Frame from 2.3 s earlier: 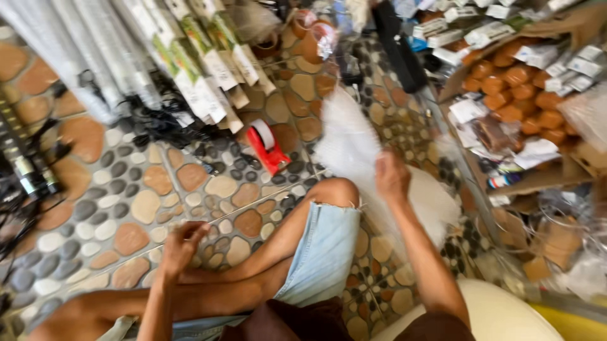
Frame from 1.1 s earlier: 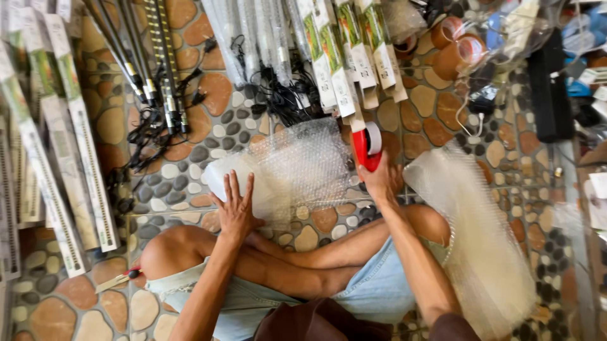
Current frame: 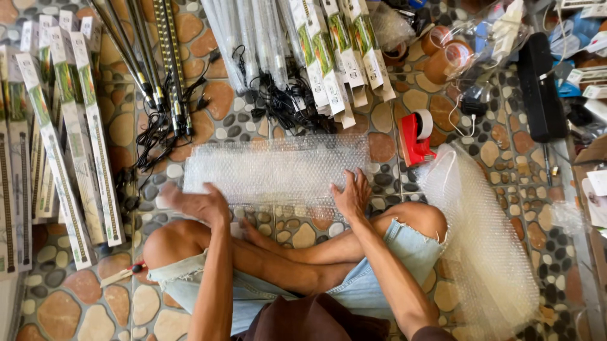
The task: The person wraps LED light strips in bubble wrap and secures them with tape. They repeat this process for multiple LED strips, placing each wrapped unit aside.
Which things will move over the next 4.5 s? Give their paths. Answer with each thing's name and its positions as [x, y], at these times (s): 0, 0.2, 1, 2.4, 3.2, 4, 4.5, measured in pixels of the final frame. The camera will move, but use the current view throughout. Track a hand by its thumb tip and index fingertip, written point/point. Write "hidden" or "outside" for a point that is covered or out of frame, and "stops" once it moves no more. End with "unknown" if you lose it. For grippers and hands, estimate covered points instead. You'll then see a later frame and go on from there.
black LED light strip: hidden hidden hidden hidden [317, 277] [337, 297] [301, 208]
black LED light strip: hidden hidden hidden [333, 314] [314, 312] stops
left hand: [201, 182]/[170, 195] [263, 198]/[243, 173] [189, 118]/[182, 119] outside/[247, 313] [192, 307]/[188, 295] [178, 325]/[156, 282] [144, 227]/[139, 237]
right hand: [331, 187]/[344, 171] [334, 187]/[342, 169] [335, 188]/[344, 172] [350, 306]/[355, 296] [341, 287]/[363, 281] [379, 294]/[392, 284] [345, 207]/[344, 198]

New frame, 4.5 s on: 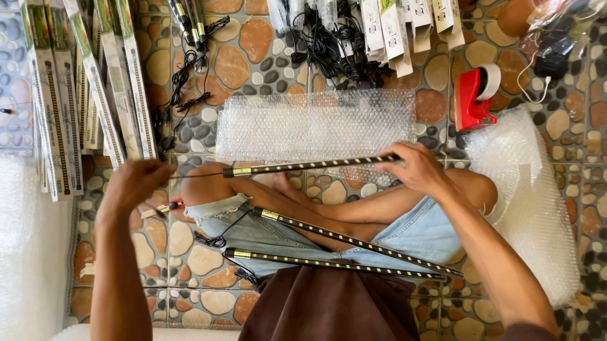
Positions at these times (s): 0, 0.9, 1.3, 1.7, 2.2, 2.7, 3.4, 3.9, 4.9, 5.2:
red tape dispenser: [475, 98] [475, 98] [475, 98] [475, 98] [475, 98] [475, 98] [475, 98] [475, 98] [433, 89] [430, 92]
black LED light strip: [332, 164] [306, 150] [306, 150] [309, 149] [314, 146] [309, 150] [309, 137] [271, 136] [326, 183] [329, 186]
bubble wrap sheet: hidden [307, 134] [307, 134] [310, 137] [317, 135] [312, 141] [309, 136] [269, 137] [326, 183] [329, 186]
left hand: [175, 168]/[170, 177] [296, 160]/[294, 148] [292, 155]/[295, 147] [298, 155]/[296, 147] [302, 143]/[295, 140] [309, 155]/[294, 147] [314, 151]/[309, 137] [268, 140]/[265, 135] [322, 222]/[316, 220] [321, 222]/[315, 218]
right hand: [379, 168]/[379, 158] [337, 157]/[342, 147] [337, 157]/[343, 148] [347, 160]/[349, 157] [347, 148]/[352, 143] [354, 157]/[364, 150] [335, 146]/[343, 126] [384, 108]/[385, 120] [452, 111]/[450, 108] [434, 127]/[439, 132]

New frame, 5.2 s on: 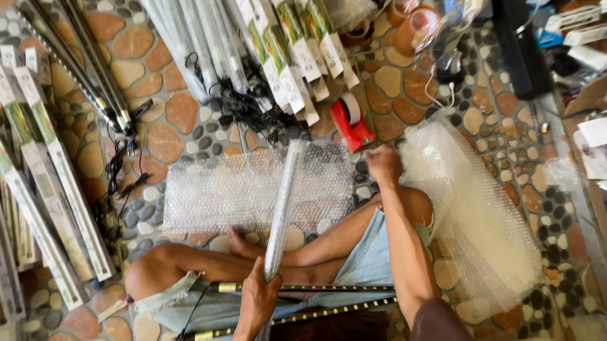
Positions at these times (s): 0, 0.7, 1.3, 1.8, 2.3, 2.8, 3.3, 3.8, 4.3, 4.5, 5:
black LED light strip: [277, 237] [272, 233] [274, 239] [268, 236] [255, 232] [195, 199] [195, 190] [203, 199] [222, 68] hidden hidden
black LED light strip: [308, 288] [308, 288] [308, 288] [308, 288] [308, 288] [308, 288] [308, 288] [308, 288] [307, 292] [288, 283] [240, 203]
bubble wrap sheet: [277, 237] [272, 233] [274, 239] [268, 236] [256, 232] [197, 199] [197, 189] [204, 199] [230, 66] hidden hidden
left hand: [276, 276]/[270, 274] [279, 278]/[279, 265] [282, 263]/[276, 264] [274, 259]/[270, 258] [271, 263]/[270, 254] [218, 203]/[213, 206] [219, 195]/[215, 198] [168, 216]/[228, 184] [243, 294]/[244, 292] [225, 290]/[226, 285] [139, 229]/[141, 227]
right hand: [364, 153]/[370, 156] [351, 146]/[352, 137] [366, 136]/[367, 135] [317, 187]/[321, 190] [328, 175]/[322, 171] [370, 146]/[374, 150] [244, 273]/[254, 266] [250, 299]/[240, 283] [212, 73]/[219, 41] [260, 222]/[245, 211] [302, 199]/[305, 187]

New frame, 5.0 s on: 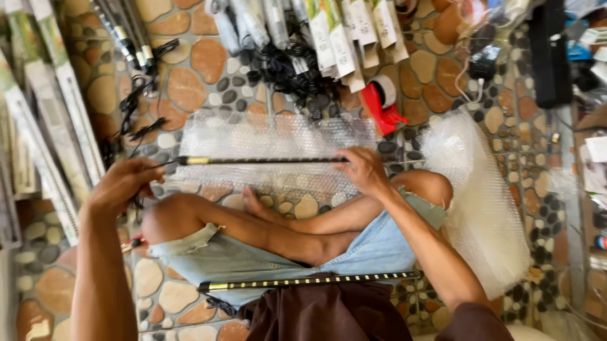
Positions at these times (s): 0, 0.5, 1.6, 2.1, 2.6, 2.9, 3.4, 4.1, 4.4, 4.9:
black LED light strip: [273, 160] [290, 154] [291, 154] [279, 160] [283, 159] [286, 159] [283, 159] [283, 159] [278, 160] [275, 161]
left hand: [162, 173]/[162, 172] [186, 163]/[181, 163] [246, 160]/[250, 141] [241, 168]/[238, 161] [244, 163]/[243, 158] [246, 163]/[245, 158] [263, 184]/[260, 159] [258, 156]/[253, 153] [220, 163]/[214, 154] [183, 156]/[177, 152]
right hand: [331, 167]/[335, 156] [325, 162]/[328, 154] [319, 165]/[325, 158] [311, 169]/[319, 161] [313, 169]/[320, 162] [313, 180]/[320, 161] [320, 182]/[323, 174] [326, 168]/[332, 160] stops

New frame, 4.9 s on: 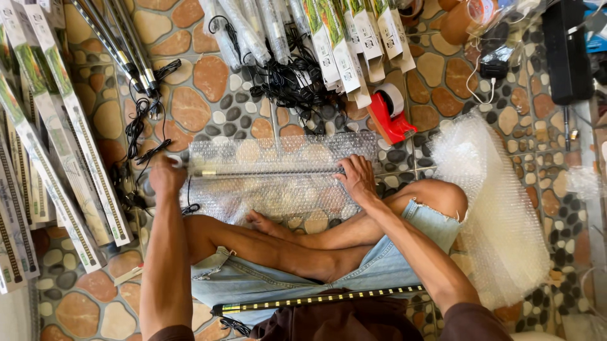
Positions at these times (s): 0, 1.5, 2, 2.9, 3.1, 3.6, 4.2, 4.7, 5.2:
red tape dispenser: [390, 115] [390, 115] [390, 115] [390, 106] [400, 110] [400, 110] [380, 99] [387, 102] [387, 102]
black LED light strip: [277, 172] [280, 152] [260, 218] [308, 218] [311, 213] [320, 216] [306, 203] [303, 198] [310, 198]
bubble wrap sheet: [280, 166] [288, 147] [285, 214] [332, 221] [332, 216] [343, 219] [331, 202] [325, 199] [338, 200]
left hand: [185, 168]/[179, 164] [286, 163]/[280, 150] [252, 235]/[239, 224] [316, 245]/[309, 243] [312, 245]/[305, 244] [325, 261]/[325, 245] [317, 229]/[311, 230] [315, 224]/[308, 224] [326, 234]/[319, 224]
right hand: [335, 175]/[339, 166] [312, 161]/[316, 137] [336, 154]/[345, 160] [414, 135]/[421, 136] [391, 146]/[389, 147] [347, 153]/[355, 149] [389, 115]/[390, 116] [376, 143]/[381, 145] [319, 193]/[315, 168]

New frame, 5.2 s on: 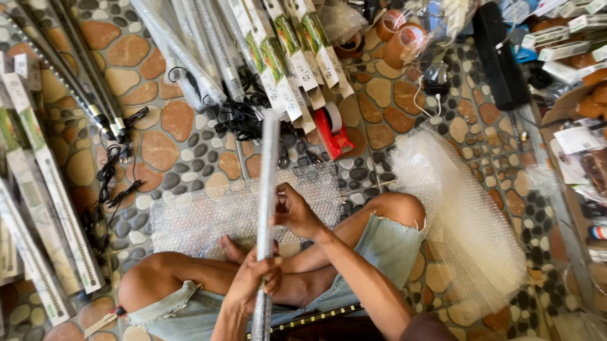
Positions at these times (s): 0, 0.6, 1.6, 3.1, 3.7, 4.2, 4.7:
black LED light strip: [266, 227] [190, 186] [155, 184] hidden hidden hidden hidden
black LED light strip: hidden hidden hidden [55, 73] [149, 224] [241, 217] [246, 219]
bubble wrap sheet: [266, 227] [190, 186] [155, 184] hidden hidden hidden hidden
left hand: [282, 261]/[277, 251] [218, 189]/[213, 197] [194, 230]/[207, 230] [130, 133]/[120, 130] [33, 291]/[42, 272] [166, 246]/[161, 231] [183, 224]/[183, 210]
right hand: [271, 222]/[269, 199] [348, 152]/[350, 152] [248, 311]/[273, 293] [285, 208]/[288, 180] [238, 180]/[237, 153] [296, 211]/[297, 202] [302, 210]/[300, 202]

